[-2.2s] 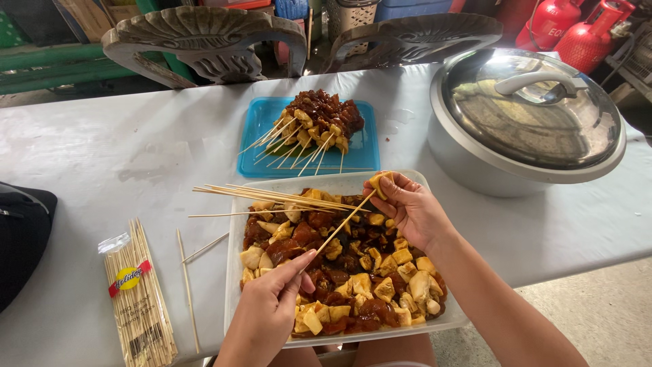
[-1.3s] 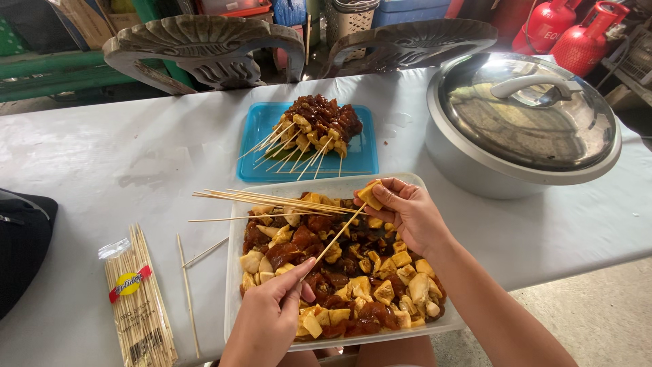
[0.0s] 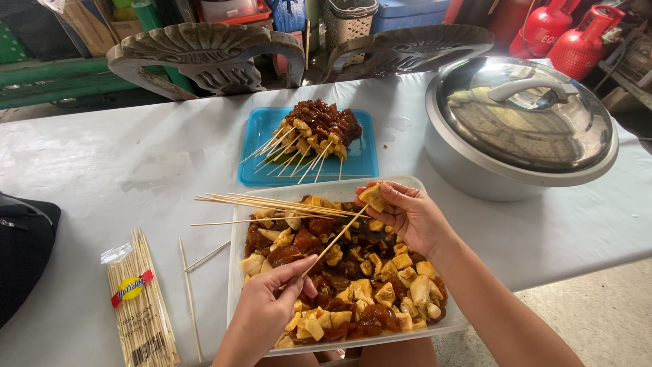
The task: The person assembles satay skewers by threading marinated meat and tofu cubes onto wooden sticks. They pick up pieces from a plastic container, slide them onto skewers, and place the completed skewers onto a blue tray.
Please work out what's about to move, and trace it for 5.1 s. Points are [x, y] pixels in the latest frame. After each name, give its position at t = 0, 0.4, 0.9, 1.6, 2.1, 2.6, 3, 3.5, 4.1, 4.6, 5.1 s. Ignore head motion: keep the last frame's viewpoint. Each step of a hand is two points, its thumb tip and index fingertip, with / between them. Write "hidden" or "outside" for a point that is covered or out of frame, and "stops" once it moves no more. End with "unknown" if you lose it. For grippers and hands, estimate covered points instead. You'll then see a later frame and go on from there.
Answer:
wooden skewer: [332, 244] [338, 237] [357, 208] [317, 219] [314, 226] [319, 248] [326, 256] [325, 256] [348, 235] [323, 217] [312, 223]
square yellow tofu piece: [373, 197] [376, 193] [355, 213] [308, 231] [305, 239] [307, 264] [310, 273] [313, 267] [338, 249] [313, 231] [302, 238]
small reddish meat piece: hidden hidden hidden hidden hidden [362, 216] [370, 204] [366, 208] [360, 216] [325, 216] [315, 221]
left hand: [301, 283]/[316, 257] [311, 275]/[323, 249] [339, 243]/[349, 219] [287, 267]/[296, 240] [284, 274]/[292, 247] [279, 303]/[292, 274] [278, 311]/[293, 281] [285, 303]/[298, 274] [316, 283]/[325, 258] [293, 270]/[300, 243] [282, 272]/[290, 247]
right hand: [388, 183]/[372, 185] [391, 179]/[374, 183] [365, 198]/[350, 205] [375, 265]/[361, 265] [367, 268]/[341, 251] [365, 214]/[355, 208] [379, 200]/[370, 191] [373, 204]/[366, 197] [367, 212]/[359, 205] [352, 243]/[345, 238] [353, 277]/[342, 259]

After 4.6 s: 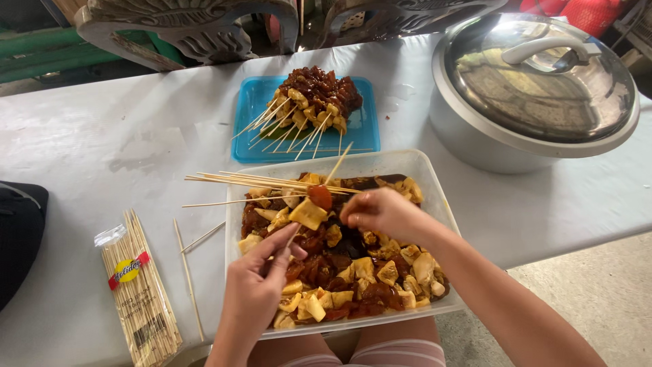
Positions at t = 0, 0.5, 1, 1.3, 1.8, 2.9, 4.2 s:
wooden skewer: [318, 198] [306, 204] [310, 206] [307, 204] [312, 209] [328, 221] [331, 220]
square yellow tofu piece: [308, 213] [296, 220] [300, 223] [297, 222] [300, 227] [313, 238] [318, 235]
small reddish meat piece: [320, 197] [309, 202] [311, 205] [309, 205] [313, 209] [326, 222] [331, 219]
meat piece with yellow fat: hidden hidden hidden [338, 239] [356, 189] [379, 164] [376, 168]
left hand: [286, 254]/[294, 225] [276, 256]/[283, 230] [277, 260]/[286, 233] [275, 260]/[284, 233] [276, 267]/[286, 240] [286, 272]/[298, 244] [296, 271]/[302, 244]
right hand: [349, 224]/[342, 218] [350, 257]/[339, 239] [333, 247]/[338, 222] [343, 244]/[339, 234] [359, 197]/[350, 190] [386, 162]/[379, 153] [380, 164]/[375, 166]

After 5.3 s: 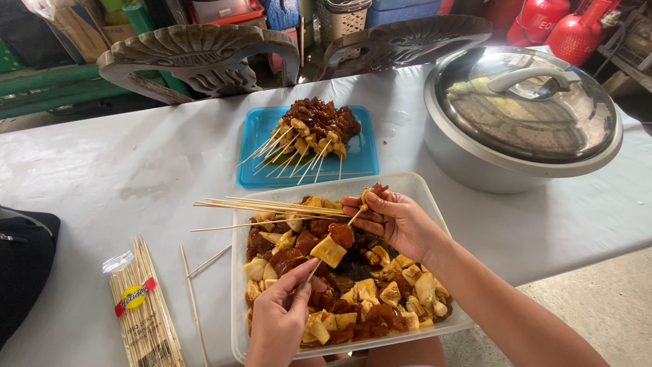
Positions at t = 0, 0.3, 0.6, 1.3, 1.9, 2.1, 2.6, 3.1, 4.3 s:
wooden skewer: [340, 236] [348, 230] [345, 224] [345, 229] [307, 227] [312, 230] [314, 234] [313, 233] [327, 247]
square yellow tofu piece: [328, 251] [339, 243] [337, 238] [335, 245] [295, 244] [300, 248] [303, 251] [303, 250] [313, 262]
small reddish meat piece: [341, 234] [350, 227] [347, 222] [343, 228] [307, 227] [311, 231] [314, 234] [313, 233] [325, 247]
meat piece with yellow fat: [373, 195] [365, 202] [357, 202] [349, 217] [313, 212] [319, 216] [323, 220] [322, 219] [338, 234]
left hand: [307, 285]/[314, 260] [318, 280]/[326, 251] [319, 276]/[325, 248] [315, 280]/[323, 254] [277, 283]/[284, 257] [280, 286]/[289, 259] [280, 292]/[290, 265] [280, 290]/[290, 263] [286, 298]/[297, 270]
right hand: [373, 192]/[368, 197] [365, 199]/[356, 203] [377, 185]/[364, 189] [360, 204]/[354, 206] [372, 278]/[348, 260] [361, 277]/[347, 262] [366, 246]/[358, 232] [351, 272]/[345, 269] [375, 196]/[377, 179]

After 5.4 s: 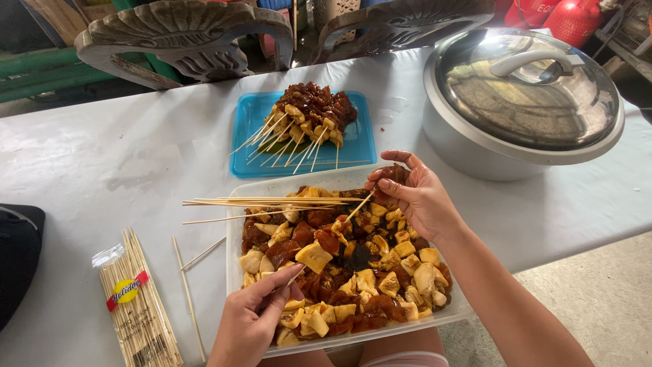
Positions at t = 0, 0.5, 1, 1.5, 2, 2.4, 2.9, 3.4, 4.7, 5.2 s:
wooden skewer: [329, 240] [330, 240] [329, 241] [331, 242] [328, 238] [328, 238] [326, 235] [323, 235] [330, 237] [315, 221]
square yellow tofu piece: [314, 257] [314, 256] [314, 256] [317, 258] [315, 254] [314, 254] [312, 249] [310, 248] [316, 253] [302, 239]
small reddish meat piece: [327, 241] [328, 241] [328, 241] [330, 242] [327, 238] [326, 238] [326, 234] [323, 233] [328, 237] [313, 222]
meat piece with yellow fat: [340, 227] [340, 228] [340, 228] [343, 230] [340, 226] [338, 226] [337, 222] [334, 221] [337, 226] [321, 213]
large reddish-brown meat piece: [389, 181] [386, 182] [382, 183] [378, 190] [372, 192] [370, 194] [368, 195] [365, 194] [350, 211] [329, 197]
left hand: [286, 293]/[298, 265] [288, 291]/[299, 264] [288, 290]/[299, 262] [290, 292]/[302, 265] [289, 290]/[300, 261] [289, 290]/[298, 263] [288, 287]/[297, 257] [285, 282]/[295, 256] [289, 287]/[301, 260] [281, 277]/[289, 251]
right hand: [385, 177]/[384, 155] [379, 184]/[381, 160] [377, 187]/[378, 163] [374, 195]/[371, 173] [382, 180]/[370, 174] [379, 183]/[370, 177] [377, 182]/[371, 179] [381, 177]/[376, 181] [355, 199]/[342, 200] [346, 283]/[335, 263]

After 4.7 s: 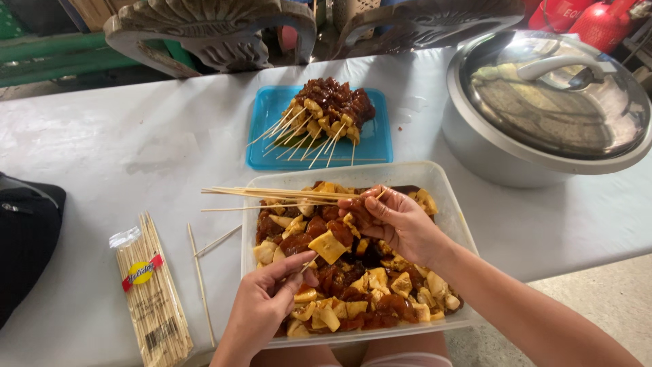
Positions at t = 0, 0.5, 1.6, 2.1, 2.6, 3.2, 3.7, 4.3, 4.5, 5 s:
wooden skewer: [342, 232] [329, 215] stops
square yellow tofu piece: [328, 247] [315, 232] stops
small reddish meat piece: [340, 232] [327, 216] stops
meat piece with yellow fat: [350, 221] [335, 207] stops
large reddish-brown meat piece: [365, 207] [344, 192] stops
left hand: [300, 279]/[312, 253] [292, 269]/[301, 243] [289, 269]/[300, 242] [292, 269]/[302, 242] [289, 269]/[300, 243] stops
right hand: [370, 195]/[357, 196] [355, 279]/[345, 259] [358, 260]/[351, 239] [389, 254]/[359, 239] [364, 236]/[377, 226] [427, 267]/[399, 264] [415, 267]/[390, 245] [402, 242]/[390, 237] [413, 267]/[380, 247] [399, 234]/[382, 224]

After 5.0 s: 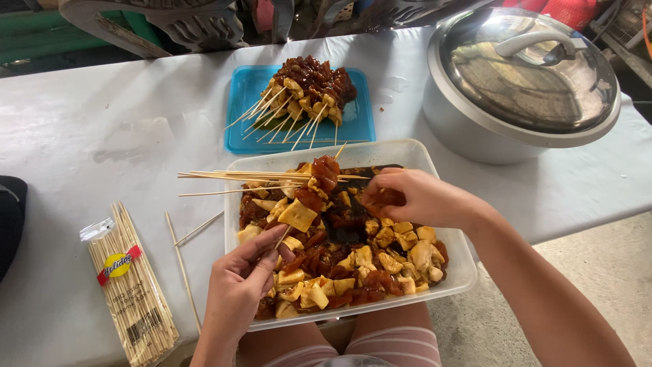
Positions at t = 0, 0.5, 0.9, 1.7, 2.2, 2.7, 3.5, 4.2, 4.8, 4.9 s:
wooden skewer: [310, 198] [310, 199] [323, 207] [332, 215] [331, 215] [335, 217] [332, 214] stops
square yellow tofu piece: [297, 216] [298, 216] [309, 223] [315, 232] [314, 232] [318, 234] [316, 231] stops
small reddish meat piece: [309, 199] [309, 200] [321, 205] [329, 218] [328, 217] [331, 219] [329, 216] [328, 215] stops
meat piece with yellow fat: [317, 188] [318, 187] [331, 196] [340, 208] [339, 208] [342, 209] [340, 208] [338, 207] stops
large reddish-brown meat piece: [325, 171] [326, 172] [342, 182] [351, 194] [349, 194] [355, 197] [352, 195] [349, 194] stops
flat reddish-brown meat slice: [383, 198] [379, 205] [396, 160] [395, 158] [393, 157] [387, 162] [390, 163] [387, 159] stops
left hand: [274, 255]/[283, 228] [275, 255]/[284, 229] [283, 261]/[292, 234] [285, 268]/[298, 241] [285, 266]/[297, 240] [286, 268]/[300, 243] [287, 266]/[299, 238] [287, 264]/[298, 239] [284, 262]/[295, 233] [284, 263]/[295, 233]
right hand: [386, 213]/[369, 204] [386, 213]/[376, 198] [383, 168]/[373, 158] [389, 159]/[381, 145] [394, 161]/[386, 137] [392, 167]/[379, 141] [391, 166]/[380, 139] [391, 153]/[392, 151] [387, 158]/[397, 151] [386, 159]/[396, 152]

